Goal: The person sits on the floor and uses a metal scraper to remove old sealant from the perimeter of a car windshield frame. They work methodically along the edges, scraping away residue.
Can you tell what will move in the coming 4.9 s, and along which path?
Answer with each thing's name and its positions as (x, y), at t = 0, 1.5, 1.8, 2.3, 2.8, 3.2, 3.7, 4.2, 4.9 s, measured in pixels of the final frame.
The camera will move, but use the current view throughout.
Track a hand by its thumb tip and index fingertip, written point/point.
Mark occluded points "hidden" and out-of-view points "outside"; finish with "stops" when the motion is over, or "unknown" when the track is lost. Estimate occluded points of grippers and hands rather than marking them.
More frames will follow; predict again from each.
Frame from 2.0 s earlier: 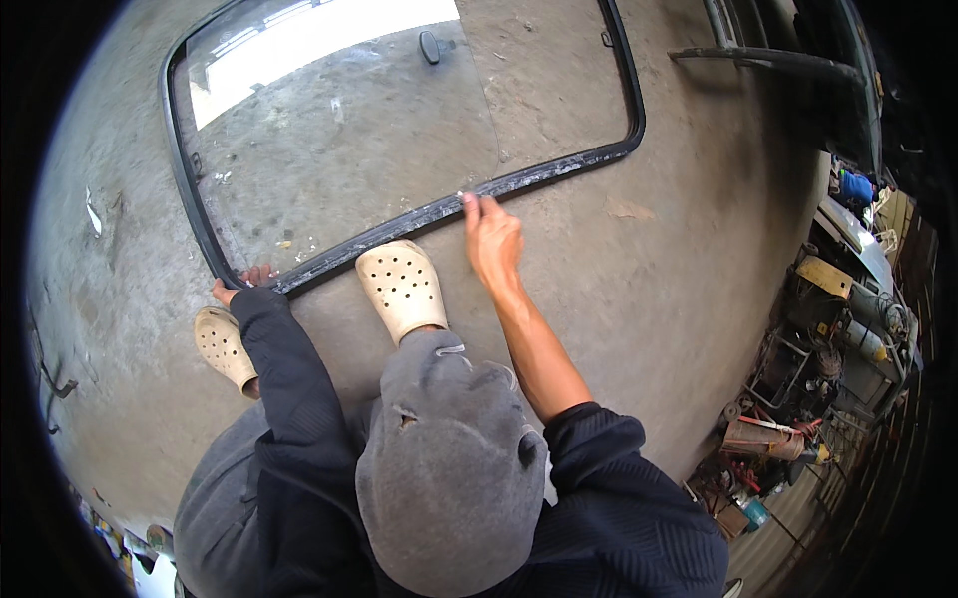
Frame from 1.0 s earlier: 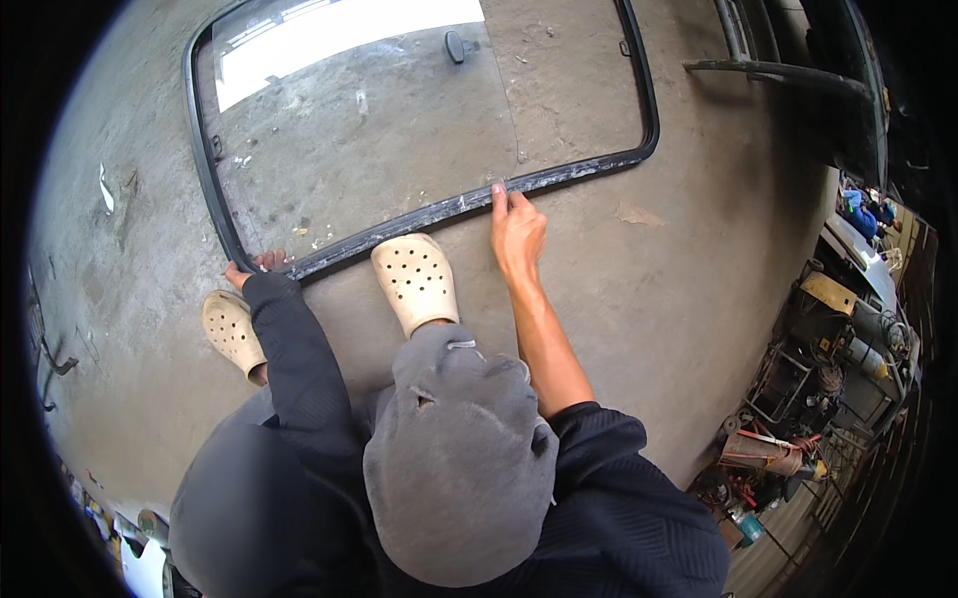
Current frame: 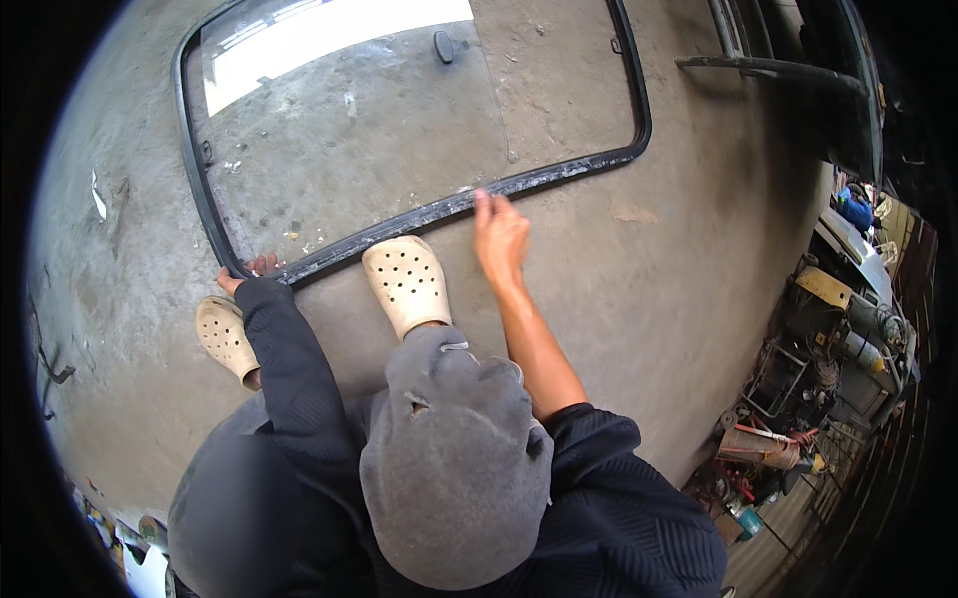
black-framed vehicle glass window: (413, 105) (416, 107) (421, 107) (429, 110) (443, 113) stops
metal scraper knife: (481, 196) (440, 210) (509, 268) (559, 237) (498, 234) (486, 254) (575, 284) (575, 238) (555, 251)
left hand: (222, 267)/(249, 264) (224, 264)/(252, 261) (225, 270)/(252, 267) (262, 292)/(293, 287) (482, 170)/(475, 165) (477, 187)/(469, 198) (518, 241)/(502, 248) (475, 286)/(490, 271) (525, 283)/(511, 277)
right hand: (484, 195)/(490, 211) (436, 211)/(446, 227) (510, 208)/(495, 235) (576, 178)/(558, 196) (497, 163)/(480, 181) (487, 220)/(477, 231) (599, 243)/(578, 258) (591, 187)/(574, 204) (602, 213)/(582, 207)

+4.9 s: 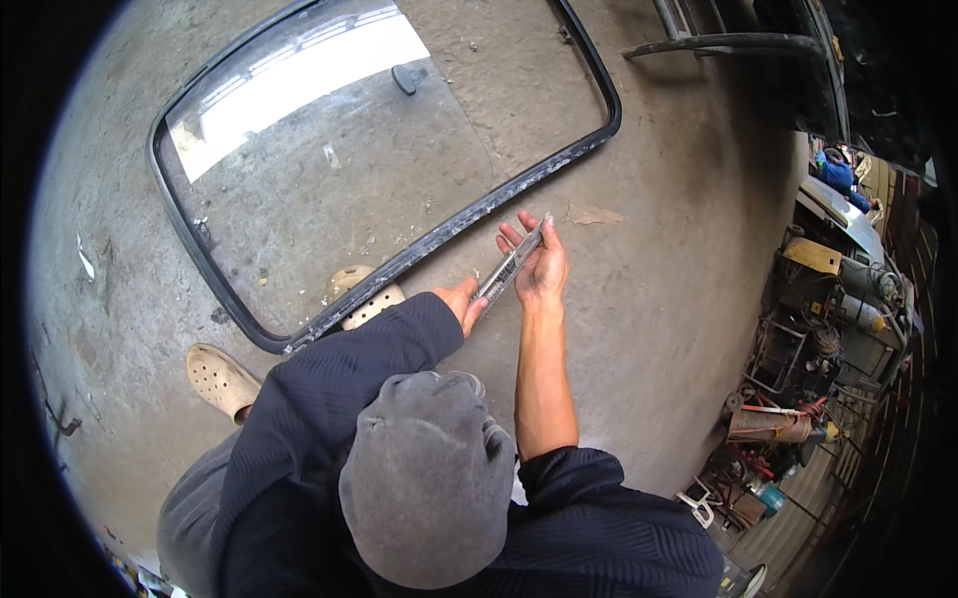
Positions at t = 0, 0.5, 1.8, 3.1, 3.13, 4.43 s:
metal scraper knife: (510, 265) (507, 266) (554, 213) (525, 203) (531, 199) (481, 224)
left hand: (482, 301)/(469, 296) (482, 300)/(469, 297) (402, 274)/(406, 247) (404, 278)/(407, 252) (404, 278)/(407, 253) (404, 270)/(406, 248)
right hand: (552, 220)/(532, 216) (540, 224)/(531, 225) (552, 175)/(549, 179) (533, 191)/(531, 198) (534, 192)/(531, 198) (490, 211)/(491, 218)

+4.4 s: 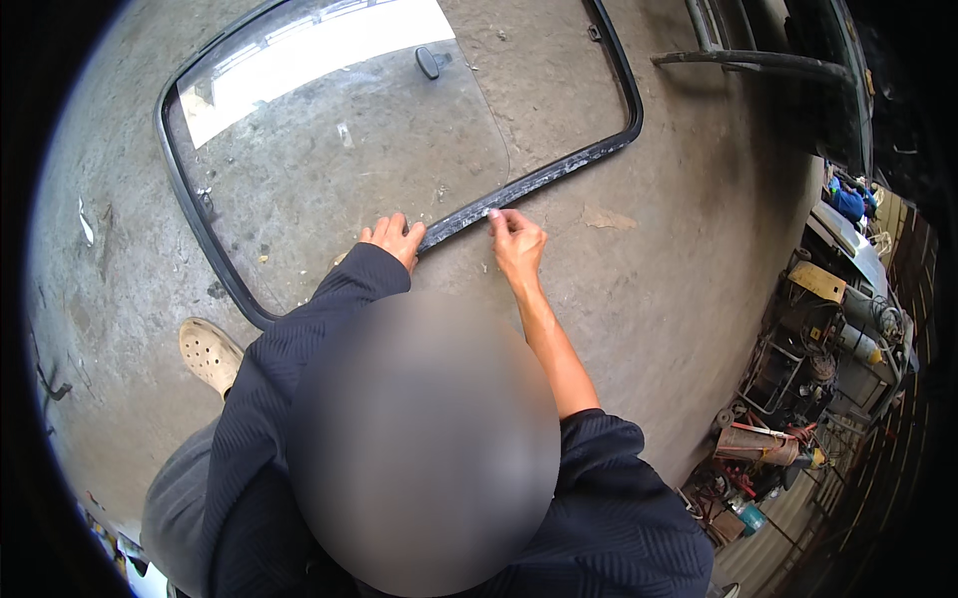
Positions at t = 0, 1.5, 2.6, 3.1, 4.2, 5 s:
black-framed vehicle glass window: (397, 127) (395, 129) (395, 129) (393, 128) (374, 136) (381, 136)
metal scraper knife: (493, 217) (484, 223) (452, 240) (433, 251) (454, 244) (432, 255)
left hand: (410, 257)/(414, 235) (411, 257)/(417, 233) (411, 258)/(418, 230) (412, 259)/(417, 230) (261, 328)/(288, 297) (273, 311)/(272, 306)
right hand: (503, 204)/(503, 211) (488, 214)/(492, 217) (455, 234)/(459, 235) (442, 242)/(445, 243) (445, 243)/(452, 246) (428, 252)/(431, 257)

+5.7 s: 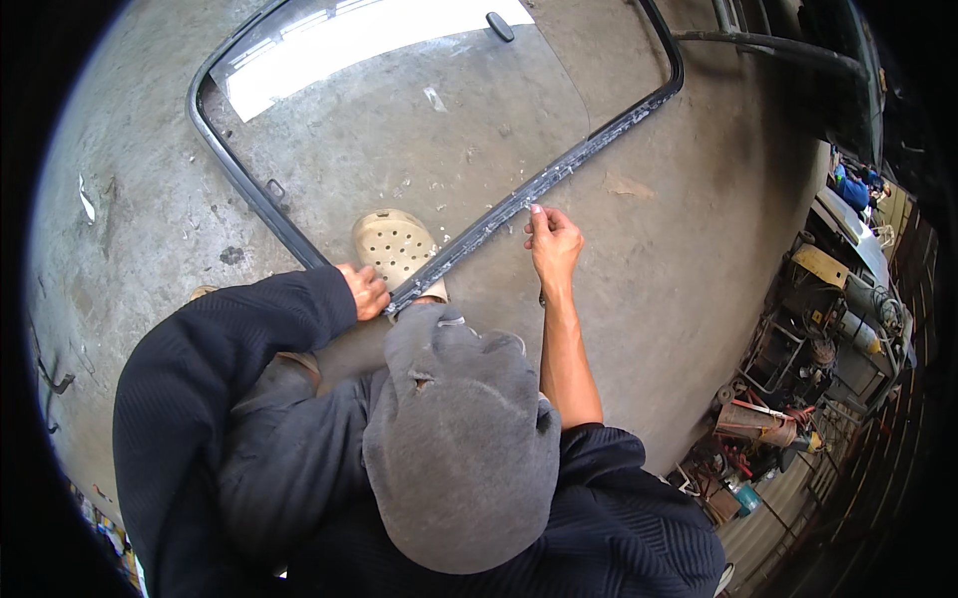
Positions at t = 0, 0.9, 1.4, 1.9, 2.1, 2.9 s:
metal scraper knife: (537, 239) (484, 247) (450, 276) (452, 272) (456, 269) (539, 260)
left hand: (369, 301)/(371, 294) (350, 301)/(356, 286) (348, 298)/(355, 287) (348, 297)/(357, 287) (348, 297)/(356, 288) (430, 279)/(408, 266)
right hand: (536, 206)/(531, 213) (483, 242)/(486, 242) (449, 267)/(456, 272) (450, 266)/(454, 267) (452, 266)/(458, 266) (562, 193)/(575, 190)

